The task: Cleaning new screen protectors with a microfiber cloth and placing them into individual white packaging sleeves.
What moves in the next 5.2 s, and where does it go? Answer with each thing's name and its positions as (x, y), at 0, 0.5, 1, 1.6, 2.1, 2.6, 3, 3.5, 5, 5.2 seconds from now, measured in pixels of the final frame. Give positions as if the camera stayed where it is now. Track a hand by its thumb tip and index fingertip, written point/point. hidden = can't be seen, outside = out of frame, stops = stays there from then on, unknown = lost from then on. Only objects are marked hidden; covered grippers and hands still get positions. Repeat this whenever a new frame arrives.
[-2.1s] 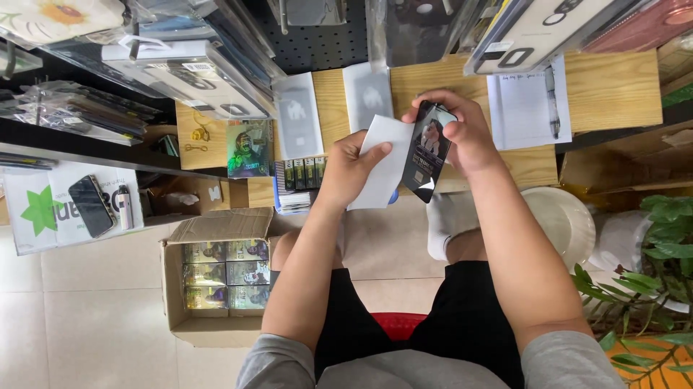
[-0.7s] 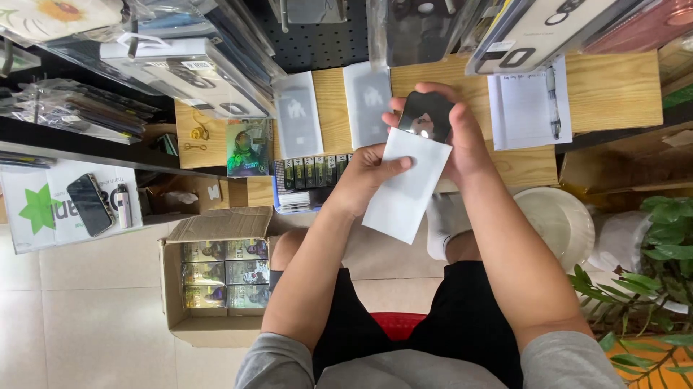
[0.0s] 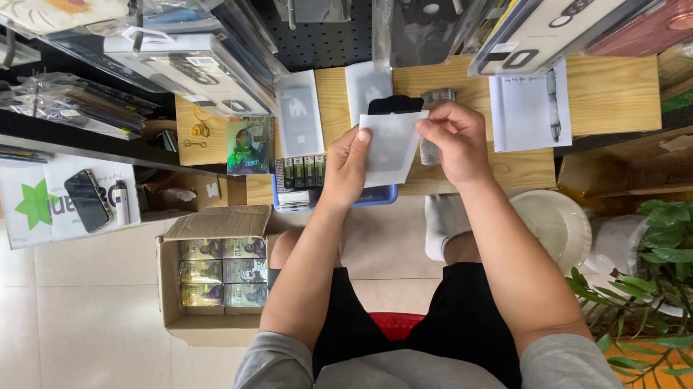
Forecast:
white packaging sleeve: (390, 149) (379, 138) (360, 123) (388, 129) (386, 128) (380, 126) (370, 123) (388, 112) (374, 116) (371, 108)
left hand: (363, 133)/(380, 144) (344, 123)/(371, 131) (332, 117)/(341, 111) (379, 135)/(363, 128) (373, 133)/(360, 131) (346, 123)/(349, 112) (339, 120)/(323, 94) (363, 125)/(354, 117) (341, 123)/(339, 115) (328, 116)/(324, 106)
right hand: (419, 124)/(425, 127) (402, 132)/(403, 135) (385, 146)/(386, 148) (397, 124)/(422, 110) (389, 130)/(422, 115) (414, 124)/(417, 115) (399, 135)/(418, 83) (413, 119)/(417, 109) (406, 122)/(405, 119) (408, 119)/(405, 111)

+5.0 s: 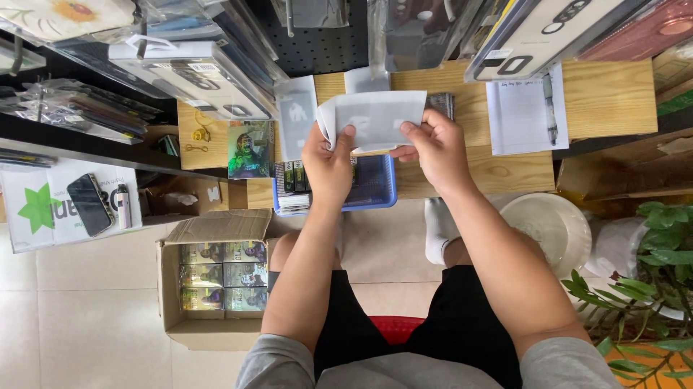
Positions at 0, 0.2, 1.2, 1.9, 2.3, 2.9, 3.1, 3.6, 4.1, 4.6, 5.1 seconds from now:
white packaging sleeve: (374, 121) (369, 113) (365, 107) (366, 107) (377, 113) stops
white packaging sleeve: (296, 113) (296, 113) (296, 113) (296, 113) (296, 113) (296, 113) (296, 113) (305, 129) (311, 138) (355, 138) (336, 160)
left hand: (341, 128)/(339, 120) (327, 121)/(324, 111) (367, 134)/(345, 121) (369, 137)/(350, 122) (356, 133)/(338, 119) (306, 140)/(306, 162) (305, 146)/(304, 161) (307, 155)/(309, 161) (311, 155)/(313, 158) (370, 167)/(355, 164) (347, 134)/(346, 132)
right hand: (404, 126)/(404, 123) (406, 123)/(403, 116) (374, 145)/(363, 142) (374, 142)/(384, 118) (388, 133)/(395, 108) (402, 123)/(404, 115) (404, 125)/(402, 118) (401, 133)/(398, 127) (394, 138)/(390, 129) (371, 149)/(370, 153) (359, 169)/(356, 170)

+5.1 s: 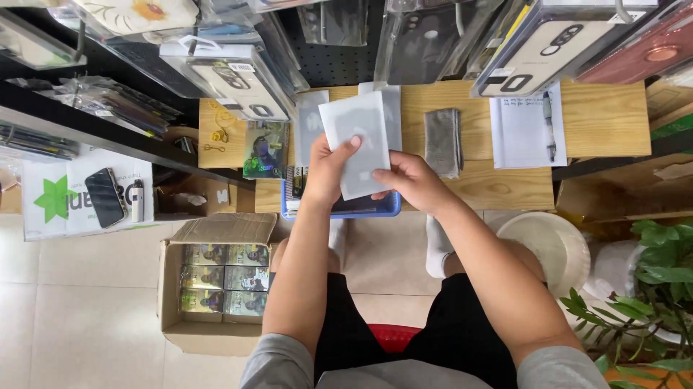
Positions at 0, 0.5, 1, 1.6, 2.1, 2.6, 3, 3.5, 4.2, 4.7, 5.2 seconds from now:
white packaging sleeve: (358, 144) (368, 130) (366, 130) (358, 144) (378, 164) (410, 192) (409, 205) (397, 204) (392, 180) (382, 177) (355, 163)
black glass screen protector: hidden hidden (365, 86) (356, 91) (392, 116) (439, 143) (488, 130) (417, 164) (395, 163) (385, 157) (361, 145)
left hand: (359, 138)/(359, 136) (374, 136)/(370, 138) (372, 137)/(369, 136) (347, 126)/(388, 125) (368, 138)/(406, 156) (398, 168)/(444, 187) (406, 175)/(433, 189) (393, 144)/(442, 172) (380, 131)/(420, 143) (365, 131)/(396, 131) (334, 118)/(374, 118)
right hand: (369, 171)/(366, 171) (371, 178)/(374, 180) (376, 174)/(377, 175) (374, 181)/(373, 187) (424, 145)/(409, 129) (472, 159)/(439, 110) (553, 110)/(526, 75) (457, 133)/(435, 108) (430, 142)/(421, 107) (394, 166)/(380, 131) (363, 199)/(347, 167)

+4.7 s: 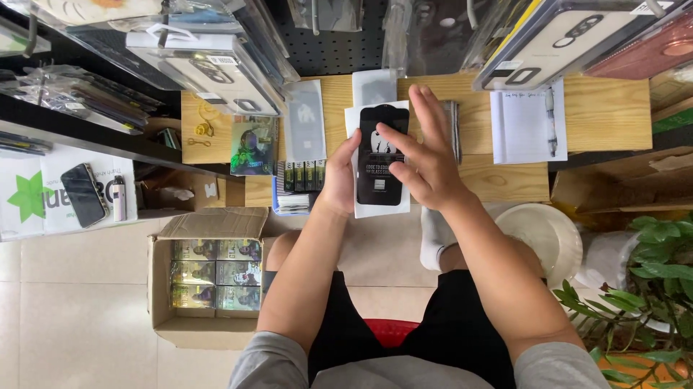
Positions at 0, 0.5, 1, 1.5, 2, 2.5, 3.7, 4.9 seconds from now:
white packaging sleeve: (380, 178) (352, 163) (339, 155) (350, 163) (370, 178) (351, 161) (375, 180) (349, 154)
black glass screen protector: (382, 155) (357, 142) (343, 134) (351, 141) (380, 161) (355, 142) (384, 162) (345, 135)
left hand: (361, 127)/(394, 126) (328, 112)/(370, 113) (312, 120)/(364, 108) (321, 119)/(373, 114) (366, 129)/(400, 135) (320, 102)/(376, 99) (373, 132)/(402, 135) (319, 113)/(357, 106)
right hand: (392, 165)/(378, 127) (360, 200)/(342, 166) (345, 225)/(327, 190) (363, 211)/(343, 171) (399, 161)/(400, 111) (349, 222)/(329, 184) (393, 162)/(392, 112) (386, 201)/(365, 148)

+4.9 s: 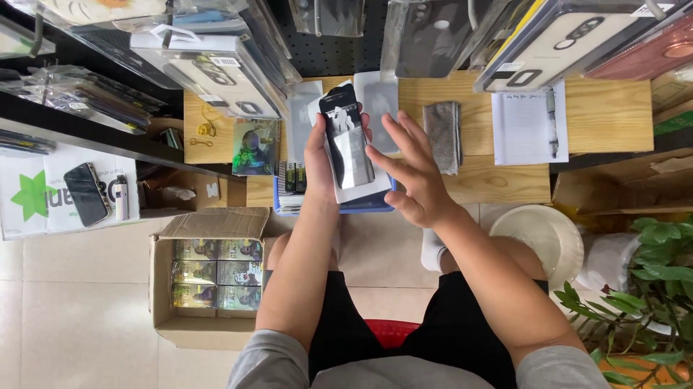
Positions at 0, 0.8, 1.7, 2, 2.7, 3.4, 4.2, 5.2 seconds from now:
white packaging sleeve: (350, 157) (341, 151) (349, 166) (348, 167) (342, 156) (383, 179) (373, 159) (362, 172)
black glass screen protector: (346, 137) (337, 133) (337, 131) (335, 130) (353, 136) (397, 176) (392, 161) (384, 168)
left hand: (321, 115)/(358, 108) (304, 111)/(320, 88) (300, 109)/(318, 90) (296, 108)/(316, 89) (324, 112)/(330, 91) (405, 158)/(404, 115) (394, 147)/(397, 105) (374, 131)/(401, 131)
right hand: (386, 203)/(365, 150) (377, 210)/(360, 172) (379, 201)/(362, 165) (384, 197)/(368, 159) (369, 220)/(350, 184) (416, 163)/(396, 126) (402, 169)/(395, 120) (390, 176)/(376, 131)

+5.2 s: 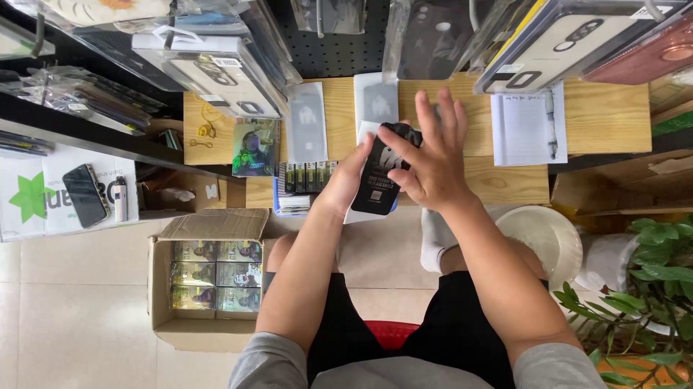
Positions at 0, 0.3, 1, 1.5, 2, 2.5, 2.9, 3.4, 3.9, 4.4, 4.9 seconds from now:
white packaging sleeve: (362, 173) (365, 174) (363, 177) (337, 164) (348, 169) (365, 180) (368, 182) (370, 154) (365, 150) (363, 149) (377, 162)
black glass screen protector: (384, 169) (385, 169) (377, 160) (347, 142) (356, 150) (382, 167) (385, 167) (383, 151) (415, 136) (427, 137) (418, 139)
left hand: (374, 132)/(401, 132) (378, 127)/(404, 130) (355, 115)/(395, 122) (312, 108)/(370, 100) (327, 116)/(372, 110) (370, 128)/(403, 135) (377, 129)/(402, 136) (376, 134)/(373, 105) (357, 120)/(362, 112) (359, 114)/(366, 120) (375, 130)/(388, 145)
right hand: (390, 177)/(376, 132) (386, 181)/(380, 130) (386, 175)/(382, 122) (345, 227)/(327, 191) (373, 203)/(353, 162) (404, 161)/(404, 109) (393, 168)/(389, 119) (378, 162)/(406, 108) (431, 127)/(414, 101) (460, 128)/(431, 121) (450, 132)/(418, 121)

